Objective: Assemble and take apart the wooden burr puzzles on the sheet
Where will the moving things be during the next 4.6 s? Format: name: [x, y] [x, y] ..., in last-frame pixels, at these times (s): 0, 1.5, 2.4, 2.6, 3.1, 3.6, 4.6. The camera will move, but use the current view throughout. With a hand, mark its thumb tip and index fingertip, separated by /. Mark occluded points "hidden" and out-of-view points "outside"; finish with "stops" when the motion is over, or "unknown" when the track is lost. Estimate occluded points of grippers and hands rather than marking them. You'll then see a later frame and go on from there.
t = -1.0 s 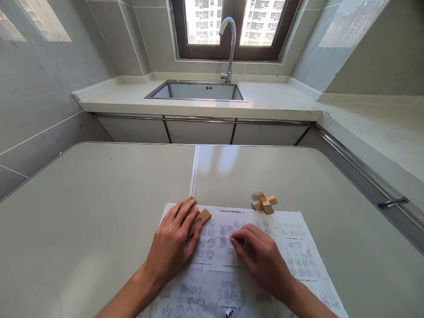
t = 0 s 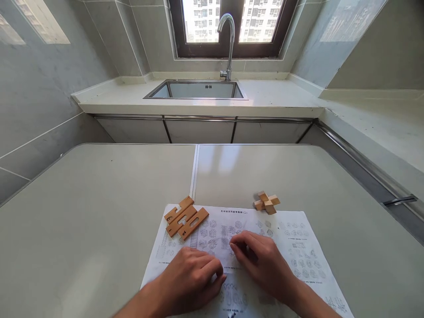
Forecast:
light wooden burr puzzle bar: [266, 202] [266, 202] [266, 202] [266, 202] [266, 202] [265, 199] [243, 225]
left hand: [221, 272]/[217, 280] [216, 270]/[214, 282] [217, 268]/[213, 281] [216, 268]/[212, 281] [215, 268]/[213, 281] [214, 268]/[213, 281] [219, 263]/[215, 271]
right hand: [235, 245]/[233, 251] [232, 242]/[231, 249] [232, 237]/[235, 248] [232, 237]/[235, 247] [234, 235]/[235, 244] [262, 209]/[270, 218] [256, 226]/[264, 243]

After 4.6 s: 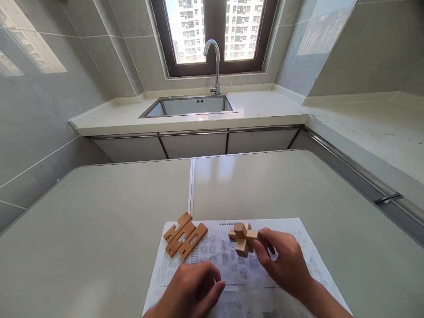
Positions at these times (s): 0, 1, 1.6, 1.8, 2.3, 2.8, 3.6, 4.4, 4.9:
light wooden burr puzzle bar: [242, 239] [218, 275] [219, 278] [221, 281] [220, 279] [223, 278] [213, 262] [221, 276] [214, 262]
light wooden notched bar marked Z: hidden [220, 262] [224, 269] [227, 273] [225, 269] [229, 268] [229, 258] [233, 261] [233, 261]
light wooden notched bar: hidden [209, 269] [208, 273] [211, 276] [210, 270] [213, 268] [210, 253] [219, 263] [230, 248]
left hand: [222, 281]/[219, 290] [223, 302]/[216, 249] [226, 307]/[212, 251] [226, 310]/[211, 250] [228, 306]/[212, 252] [230, 302]/[217, 255] [217, 277]/[203, 243] [224, 298]/[212, 251] [214, 278]/[207, 241]
right hand: [255, 239]/[264, 256] [232, 280]/[237, 289] [230, 277]/[226, 269] [234, 278]/[224, 272] [229, 282]/[223, 264] [222, 290]/[225, 255] [231, 274]/[227, 240] [232, 267]/[228, 257] [241, 251]/[235, 253]

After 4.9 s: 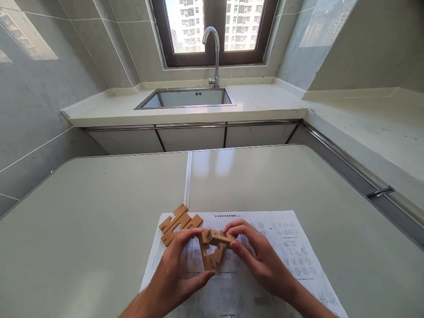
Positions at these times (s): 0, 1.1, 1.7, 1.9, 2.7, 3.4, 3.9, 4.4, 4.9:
light wooden burr puzzle bar: [206, 252] [211, 253] [215, 254] [215, 253] [212, 266] [212, 273] [198, 252] [182, 260] [182, 254]
light wooden notched bar marked Z: [218, 254] [218, 254] [218, 254] [218, 254] [223, 262] [222, 269] [201, 249] [191, 254] [191, 250]
light wooden notched bar: [222, 238] [231, 255] [232, 252] [232, 252] [230, 269] [230, 268] [209, 249] [199, 250] [201, 248]
left hand: [207, 267]/[200, 232] [207, 267]/[215, 235] [215, 267]/[223, 233] [215, 265]/[223, 232] [217, 278]/[224, 239] [225, 281]/[237, 253] [202, 260]/[219, 241] [202, 263]/[207, 241] [152, 201]/[152, 203]
right hand: [233, 241]/[227, 243] [234, 233]/[232, 242] [232, 228]/[231, 238] [231, 229]/[230, 237] [225, 239]/[221, 243] [235, 228]/[228, 228] [233, 230]/[228, 230] [233, 231]/[228, 233] [234, 228]/[231, 238]

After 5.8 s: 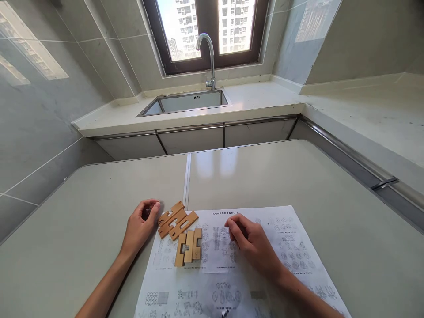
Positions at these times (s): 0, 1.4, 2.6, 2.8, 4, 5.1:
flat brown notched wooden piece: [172, 213] [172, 213] [177, 213] [177, 212] [214, 201] [259, 214]
second flat brown notched wooden piece: [172, 223] [172, 223] [180, 223] [180, 221] [220, 211] [267, 222]
flat brown wooden piece with oval slot: [184, 225] [184, 225] [184, 223] [184, 223] [220, 217] [261, 223]
left hand: [160, 203]/[158, 205] [163, 205]/[162, 206] [183, 223]/[171, 222] [180, 224]/[169, 224] [218, 218]/[208, 212] [184, 231]/[189, 216]
right hand: [229, 221]/[227, 233] [228, 223]/[228, 236] [230, 224]/[230, 237] [230, 224]/[229, 236] [234, 233]/[224, 208] [248, 205]/[240, 209]

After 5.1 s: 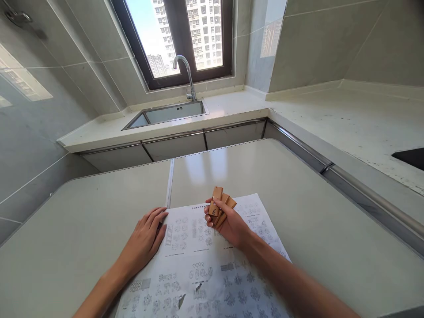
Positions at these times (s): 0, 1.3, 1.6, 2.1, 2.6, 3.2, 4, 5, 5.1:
flat brown notched wooden piece: [215, 201] [198, 209] [195, 216] [195, 217] [197, 218] [199, 222] [203, 228] [200, 235] [200, 235]
second flat brown notched wooden piece: [221, 206] [210, 202] [201, 206] [197, 213] [190, 216] stops
flat brown wooden piece with oval slot: [226, 211] [224, 210] [222, 210] [219, 214] [222, 212] [223, 213] [214, 223] [208, 224] [208, 224]
left hand: [165, 228]/[170, 215] [191, 215]/[190, 227] [183, 216]/[183, 230] [180, 217]/[182, 231] [182, 219]/[182, 233] [185, 221]/[185, 235] [193, 229]/[189, 240] [191, 235]/[182, 244] [191, 235]/[182, 244]
right hand: [213, 197]/[209, 202] [211, 197]/[203, 200] [208, 199]/[203, 203] [206, 205]/[204, 205] [210, 204]/[207, 204] [221, 193]/[211, 198] [215, 197]/[202, 203] [207, 212]/[199, 206] [207, 213]/[198, 207]

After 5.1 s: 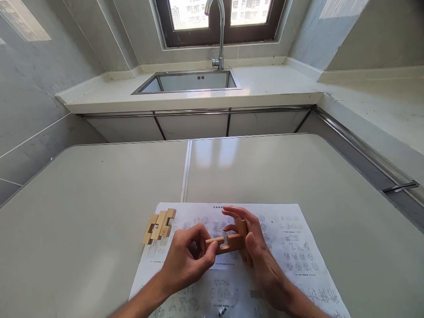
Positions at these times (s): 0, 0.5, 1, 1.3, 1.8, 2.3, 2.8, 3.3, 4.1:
flat brown notched wooden piece: [225, 243] [222, 234] [221, 230] [224, 234] [223, 234] [223, 232] [222, 238] [221, 243] [214, 219]
flat brown wooden piece with oval slot: [243, 237] [243, 234] [243, 229] [242, 230] [243, 231] [242, 227] [240, 224] [235, 229] [219, 217]
left hand: [217, 244]/[205, 254] [212, 228]/[205, 242] [211, 226]/[207, 239] [218, 234]/[210, 244] [219, 235]/[211, 244] [220, 239]/[213, 247] [219, 249]/[218, 249] [221, 253]/[221, 253] [207, 226]/[202, 235]
right hand: [252, 229]/[230, 211] [255, 222]/[237, 202] [238, 238]/[241, 200] [236, 242]/[242, 202] [233, 241]/[241, 203] [232, 233]/[237, 201] [231, 236]/[233, 207] [232, 240]/[225, 216] [237, 232]/[237, 209]

